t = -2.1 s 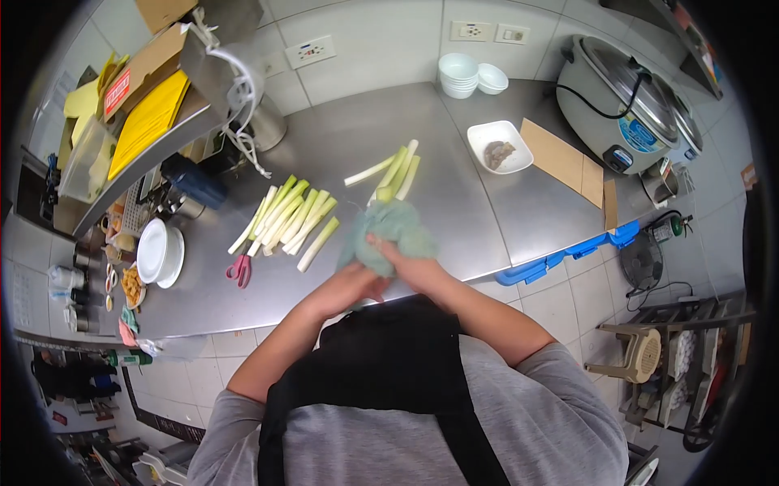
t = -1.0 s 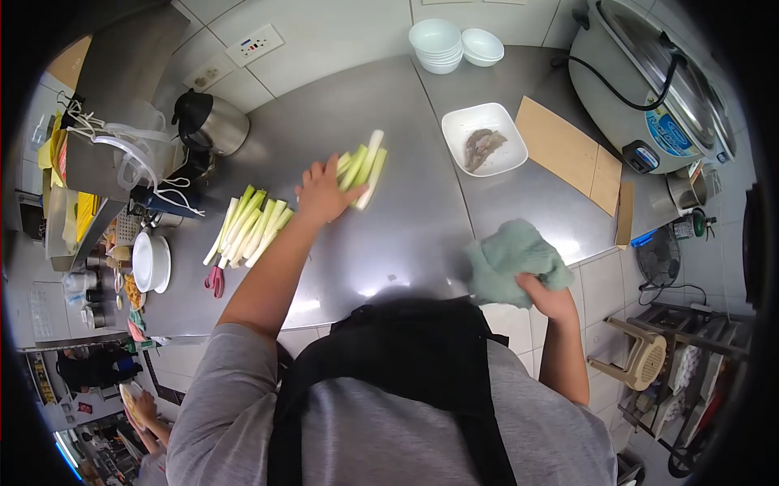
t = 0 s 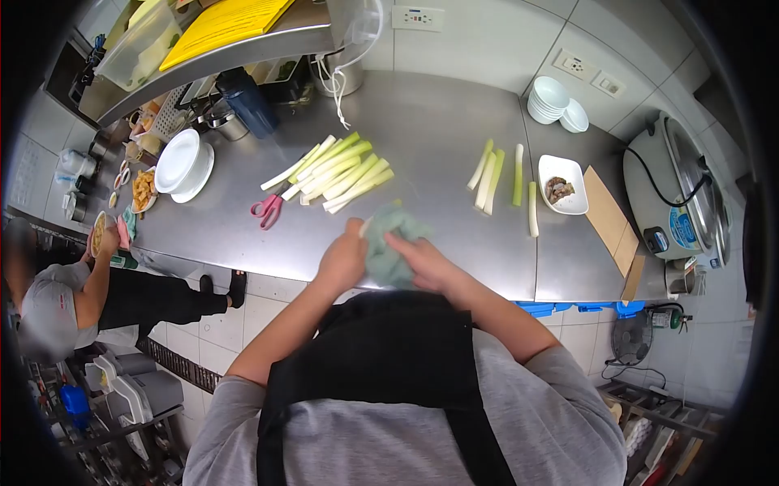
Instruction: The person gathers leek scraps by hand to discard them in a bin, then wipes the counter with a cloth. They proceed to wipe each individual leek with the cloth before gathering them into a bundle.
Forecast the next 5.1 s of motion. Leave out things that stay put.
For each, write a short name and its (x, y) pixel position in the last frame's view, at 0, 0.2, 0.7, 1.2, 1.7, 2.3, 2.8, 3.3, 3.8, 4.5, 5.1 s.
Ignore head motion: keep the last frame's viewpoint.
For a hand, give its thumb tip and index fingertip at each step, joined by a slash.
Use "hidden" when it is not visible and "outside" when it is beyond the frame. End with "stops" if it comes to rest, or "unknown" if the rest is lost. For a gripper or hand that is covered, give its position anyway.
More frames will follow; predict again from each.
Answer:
green cloth: (393, 245) (385, 229) (400, 199) (424, 196) (432, 221) (484, 265) (540, 285) (462, 259) (375, 241) (381, 232) (425, 213)
pale leek piece: (380, 219) (380, 218) (379, 217) (384, 218) (427, 185) (400, 150) (465, 172) stops
thick leek piece: hidden hidden hidden hidden hidden hidden hidden (364, 184) (391, 194) (405, 176) (441, 158)
left hand: (365, 237)/(356, 228) (365, 242)/(362, 233) (366, 230)/(361, 236) (382, 213)/(385, 229) (388, 223)/(392, 218) (417, 96)/(441, 108) (455, 150)/(447, 135) (353, 209)/(346, 206) (350, 233)/(346, 230) (367, 226)/(380, 236) (402, 227)/(409, 239)
right hand: (388, 234)/(380, 231) (375, 200)/(370, 203) (412, 174)/(407, 173) (435, 166)/(432, 165) (418, 214)/(414, 203) (473, 264)/(467, 241) (553, 273)/(536, 265) (461, 244)/(445, 241) (365, 222)/(358, 228) (392, 203)/(388, 195) (439, 195)/(427, 188)

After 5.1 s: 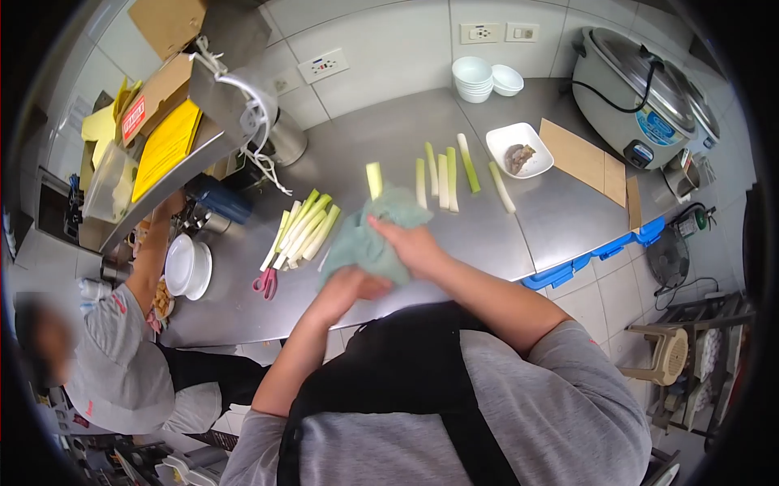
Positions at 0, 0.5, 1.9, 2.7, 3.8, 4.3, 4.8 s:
green cloth: (371, 239) (433, 270) (456, 271) (492, 242) (357, 231) (374, 221) (398, 242)
thick leek piece: (375, 185) (355, 179) (420, 184) stops
long leek piece: hidden (341, 257) (341, 257) (341, 257) (336, 271) (365, 253) (388, 194)
left hand: (361, 258)/(374, 266) (339, 137)/(362, 138) (421, 203)/(420, 198) (477, 255)/(480, 248) (334, 289)/(342, 297) (360, 286)/(364, 301) (358, 287)/(359, 278)
right hand: (374, 219)/(367, 217) (425, 259)/(419, 247) (457, 259)/(451, 253) (493, 220)/(481, 222) (346, 193)/(343, 202) (384, 185)/(372, 197) (390, 228)/(382, 227)

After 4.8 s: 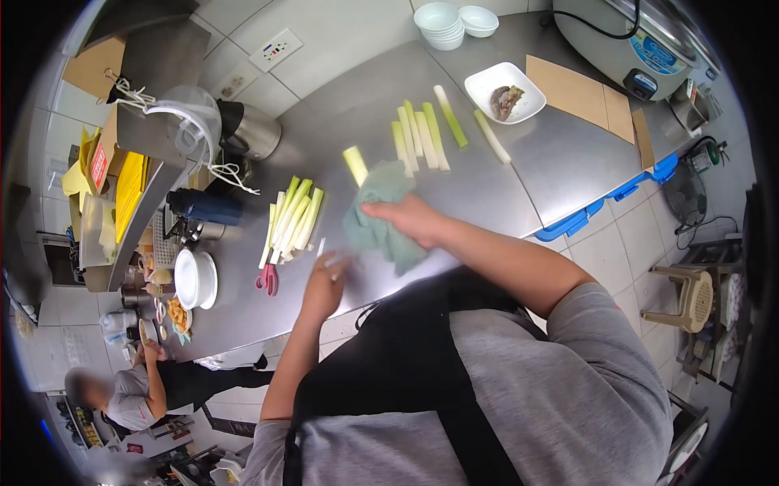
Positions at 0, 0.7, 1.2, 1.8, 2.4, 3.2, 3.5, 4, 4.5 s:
green cloth: (383, 216) (421, 245) (421, 245) (421, 245) (410, 264) (379, 222) (377, 207) (346, 215) (366, 207)
square white dish with shrimp: (505, 95) (505, 95) (520, 65) (522, 33) stops
long leek piece: (358, 170) (317, 195) (325, 230) (339, 252) (394, 151) stops
pale leek piece: hidden hidden hidden hidden (295, 224) (319, 204) (351, 221) (361, 236) (371, 250)
left hand: (350, 271)/(350, 261) (311, 162)/(317, 170) (320, 207)/(322, 207) (312, 242)/(321, 229) (373, 134)/(366, 132) (326, 223)/(322, 208) (353, 258)/(339, 226) (340, 238)/(338, 233) (339, 198)/(344, 193)
right hand: (363, 208)/(358, 207) (476, 144)/(481, 118) (552, 73)/(547, 84) (550, 38)/(548, 45) (410, 260)/(385, 249) (352, 194)/(340, 187) (349, 165)/(355, 170) (325, 201)/(327, 211) (344, 188)/(339, 210)

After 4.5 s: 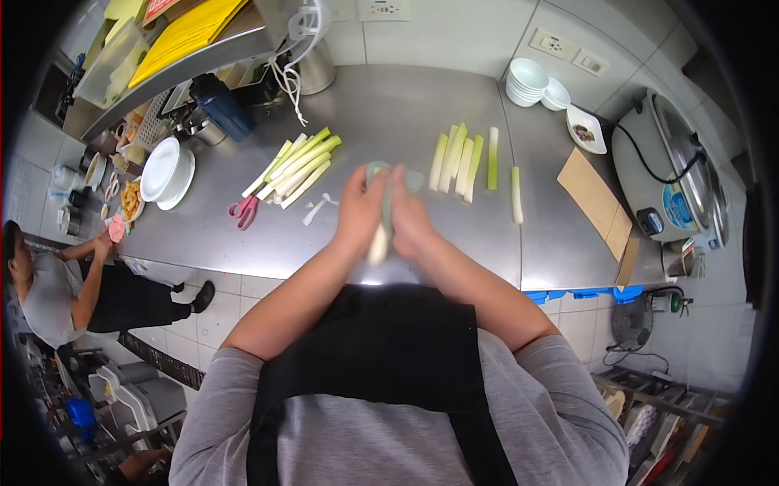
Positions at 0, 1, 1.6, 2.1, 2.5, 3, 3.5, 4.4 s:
green cloth: (387, 194) (376, 231) (467, 248) (467, 262) (364, 226) (351, 196) (419, 204) (427, 250)
pale leek piece: (381, 237) (331, 164) (447, 151) (462, 153) stops
pale leek piece: hidden hidden hidden hidden (306, 175) (351, 178) (408, 184) (437, 168)
left hand: (384, 174)/(388, 172) (302, 107)/(312, 116) (456, 155)/(467, 146) (302, 190)/(305, 176) (296, 192)/(287, 180) (333, 223)/(327, 217) (395, 176)/(391, 202) (309, 170)/(300, 162)
right hand: (396, 169)/(371, 185) (382, 224)/(378, 213) (523, 206)/(483, 211) (451, 287)/(478, 235) (350, 237)/(358, 199) (353, 166)/(353, 163) (433, 196)/(432, 186) (436, 261)/(437, 229)

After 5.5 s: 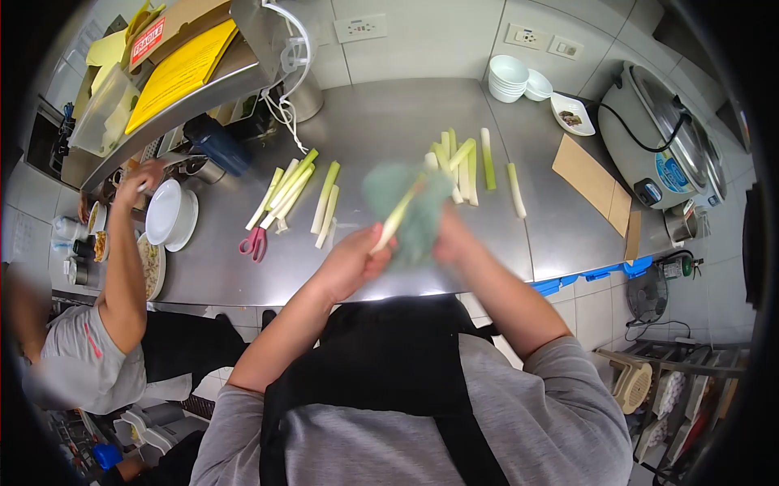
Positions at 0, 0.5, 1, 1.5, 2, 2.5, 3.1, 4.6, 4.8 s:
green cloth: (408, 213) (416, 214) (478, 238) (528, 251) (404, 237) (369, 193) (409, 248) (410, 255) (380, 247)
pale leek piece: (397, 215) (431, 178) (433, 158) (383, 200) stops
long green-tipped leek piece: (325, 197) (325, 197) (325, 197) (336, 178) (332, 193) (357, 223) (379, 215) (393, 184) (393, 184)
left hand: (376, 228)/(387, 243) (369, 213)/(368, 215) (430, 129)/(443, 143) (355, 183)/(345, 169) (343, 226)/(332, 223) (350, 248)/(349, 254) (392, 211)/(396, 215) (306, 224)/(300, 224) (315, 236)/(309, 227)
right hand: (413, 182)/(404, 177) (409, 211)/(410, 204) (488, 217)/(470, 219) (544, 231)/(520, 236) (404, 217)/(388, 222) (383, 150)/(366, 163) (379, 257)/(381, 229) (410, 252)/(399, 242) (375, 225)/(367, 233)

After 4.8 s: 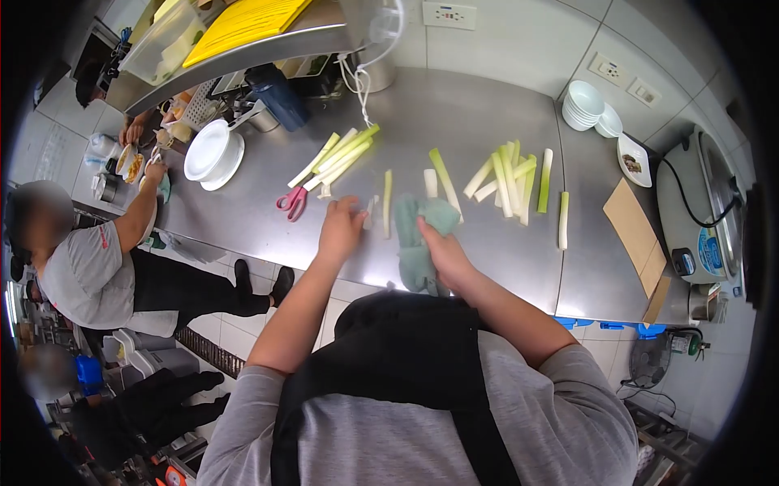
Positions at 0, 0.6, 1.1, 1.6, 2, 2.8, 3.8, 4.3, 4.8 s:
green cloth: (421, 241) (475, 259) (517, 223) (487, 243) (502, 253) (547, 286) (476, 222) (470, 267) (530, 282)
thin leek piece: (387, 203) (398, 185) (466, 239) (501, 224) (464, 190) (465, 152) stops
short white leek piece: hidden hidden hidden hidden hidden hidden (441, 201) (481, 215) hidden
left hand: (357, 212)/(354, 201) (373, 178)/(378, 172) (443, 249)/(433, 248) (461, 223)/(453, 232) (463, 156)/(479, 168) (435, 144)/(422, 118) (423, 222)/(426, 226) (487, 220)/(493, 233) (463, 137)/(459, 125)
right hand: (422, 218)/(411, 223) (515, 239)/(480, 225) (537, 198)/(526, 194) (489, 225)/(477, 219) (491, 266)/(496, 250) (553, 274)/(547, 269) (507, 195)/(474, 194) (456, 250)/(452, 236) (538, 269)/(528, 269)

